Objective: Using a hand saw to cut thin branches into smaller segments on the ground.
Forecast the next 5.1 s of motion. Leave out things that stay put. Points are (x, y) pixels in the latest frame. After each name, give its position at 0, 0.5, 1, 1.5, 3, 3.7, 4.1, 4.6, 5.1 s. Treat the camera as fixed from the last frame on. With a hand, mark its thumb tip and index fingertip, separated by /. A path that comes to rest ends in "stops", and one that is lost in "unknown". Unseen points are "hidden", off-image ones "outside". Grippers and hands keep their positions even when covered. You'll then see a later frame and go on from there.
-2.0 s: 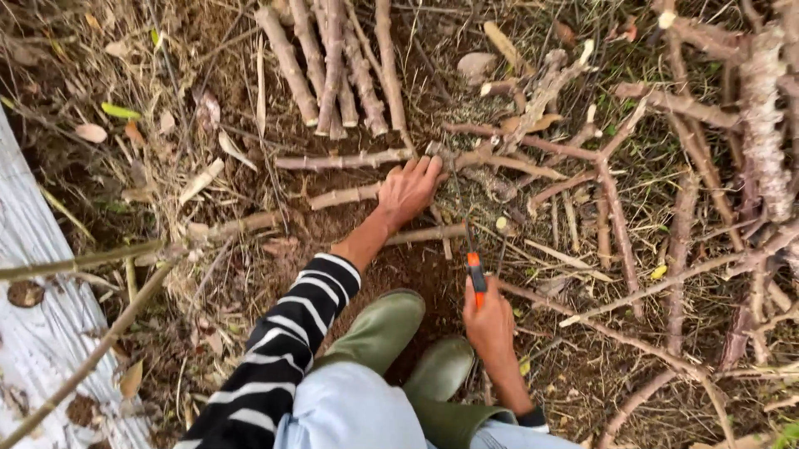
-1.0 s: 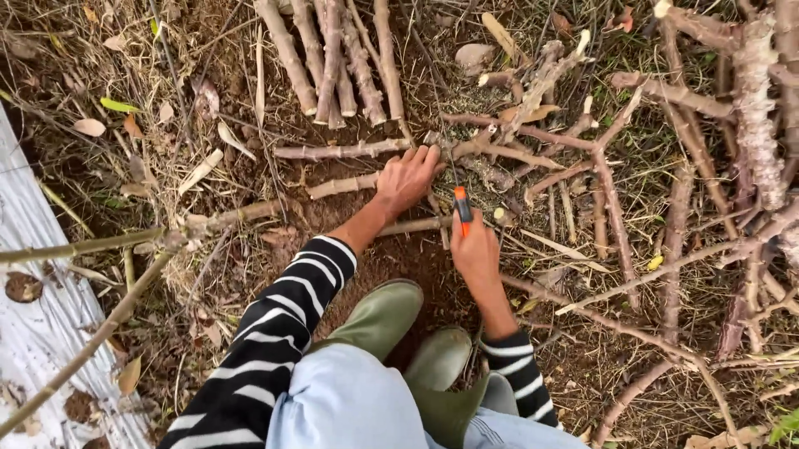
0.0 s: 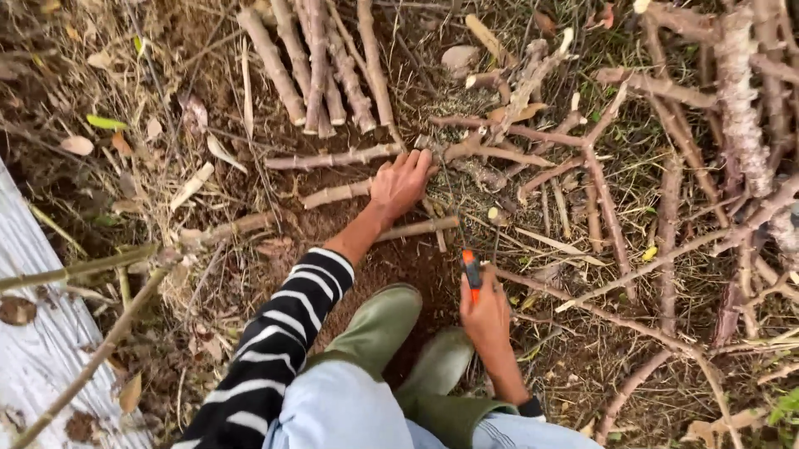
hand saw with orange and black handle: (468, 257) (467, 244) (453, 197) (454, 197) (458, 218) (468, 254) (468, 257) (462, 229) (450, 192)
right hand: (459, 282)/(475, 278) (456, 273)/(471, 273) (446, 223)/(458, 227) (447, 226)/(456, 230) (456, 246)/(466, 244) (458, 281)/(469, 278) (461, 282)/(468, 281) (455, 257)/(462, 262) (446, 217)/(448, 231)

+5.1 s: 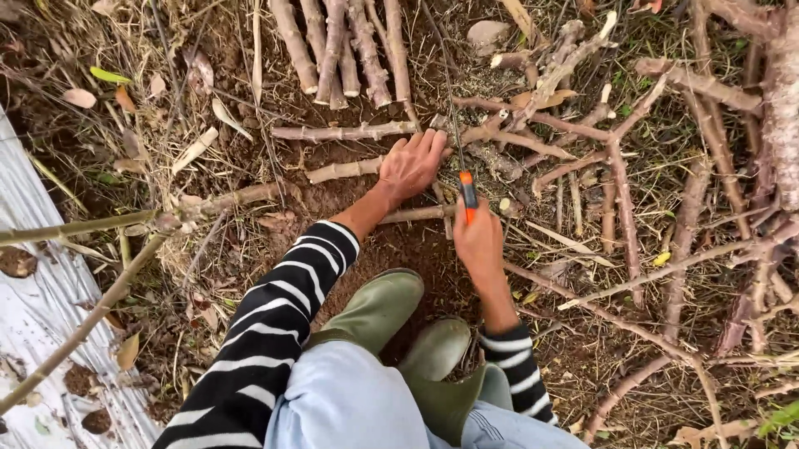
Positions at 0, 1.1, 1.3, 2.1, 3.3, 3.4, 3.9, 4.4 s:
hand saw with orange and black handle: (466, 177) (474, 236) (464, 177) (461, 167) (466, 189) (468, 194) (463, 170) (465, 176)
right hand: (458, 203)/(460, 218) (464, 263)/(473, 269) (456, 203)/(463, 211) (452, 194)/(462, 199) (461, 234)/(472, 238) (464, 235)/(474, 239) (459, 210)/(468, 213) (462, 216)/(472, 221)

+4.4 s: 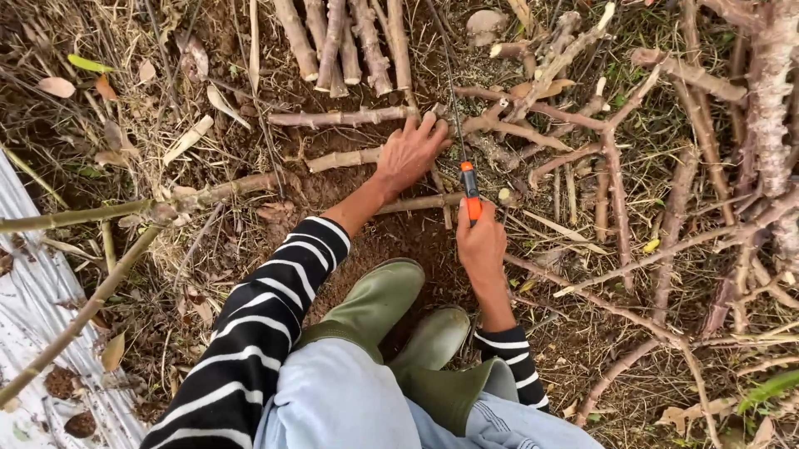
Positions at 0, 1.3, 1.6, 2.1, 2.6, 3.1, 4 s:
hand saw with orange and black handle: (466, 167) (460, 153) (465, 197) (461, 157) (464, 160) (467, 193) (470, 207)
right hand: (463, 207)/(472, 212) (458, 194)/(466, 197) (458, 237)/(471, 241) (455, 195)/(463, 202) (461, 199)/(464, 209) (459, 233)/(468, 239) (463, 245)/(468, 256)

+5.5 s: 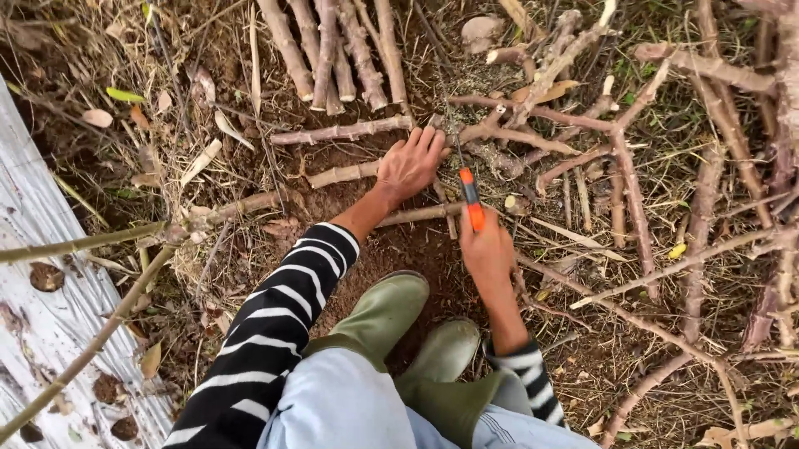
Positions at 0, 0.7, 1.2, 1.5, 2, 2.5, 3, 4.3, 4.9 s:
hand saw with orange and black handle: (466, 176) (476, 230) (475, 223) (473, 204) (477, 224) (475, 221) (470, 201) (473, 212) (462, 162)
right hand: (464, 216)/(473, 223) (469, 266)/(480, 273) (468, 262)/(478, 267) (465, 244)/(475, 249) (473, 263)/(480, 268) (471, 261)/(474, 272) (464, 239)/(475, 247) (467, 253)/(477, 258) (460, 200)/(468, 207)

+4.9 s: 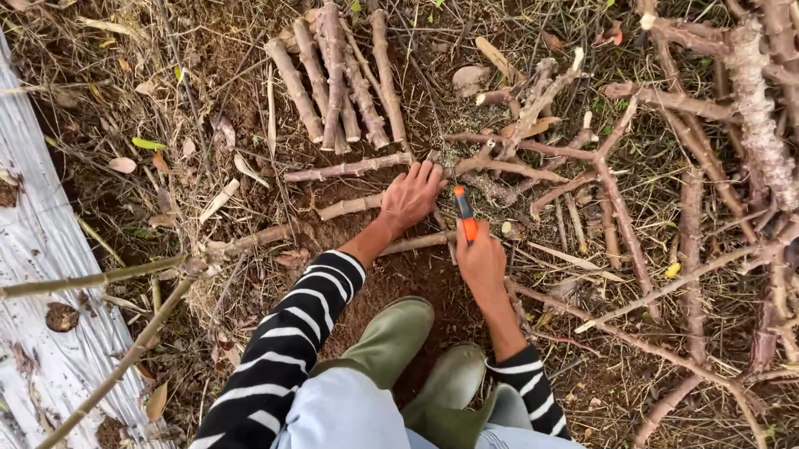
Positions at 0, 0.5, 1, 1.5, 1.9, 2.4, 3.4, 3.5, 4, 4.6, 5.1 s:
hand saw with orange and black handle: (459, 192) (466, 216) (476, 250) (474, 244) (474, 250) (467, 220) (461, 195) (474, 239) (473, 246) (459, 189) (467, 208)
right hand: (460, 228)/(468, 234) (464, 253)/(472, 260) (470, 286)/(479, 294) (469, 282)/(480, 289) (470, 287)/(479, 293) (464, 257)/(476, 259) (461, 231)/(472, 234) (471, 277)/(482, 281) (468, 284)/(479, 290) (459, 224)/(469, 229) (465, 245)/(476, 252)

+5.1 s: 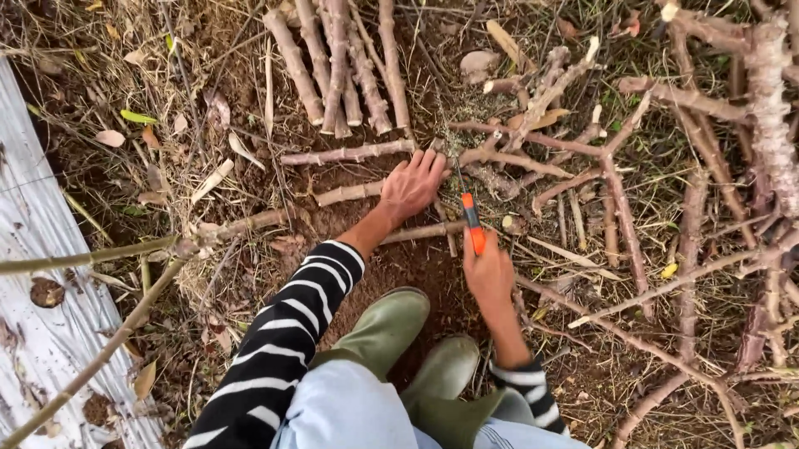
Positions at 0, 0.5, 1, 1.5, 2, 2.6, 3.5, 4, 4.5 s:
hand saw with orange and black handle: (468, 201) (476, 241) (472, 236) (466, 209) (463, 181) (473, 238) (465, 179) (461, 173) (454, 175)
left hand: (446, 173)/(439, 157) (448, 174)/(440, 158) (447, 174)/(438, 159) (446, 173)/(438, 159) (446, 171)/(439, 156) (447, 174)/(439, 159) (447, 175)/(436, 170) (428, 167)/(432, 166) (442, 170)/(419, 166)
right hand: (465, 239)/(474, 246) (471, 277)/(480, 283) (469, 273)/(477, 278) (462, 245)/(474, 252) (461, 216)/(470, 225) (467, 275)/(476, 282) (465, 219)/(474, 226) (462, 210)/(469, 218) (455, 213)/(463, 223)

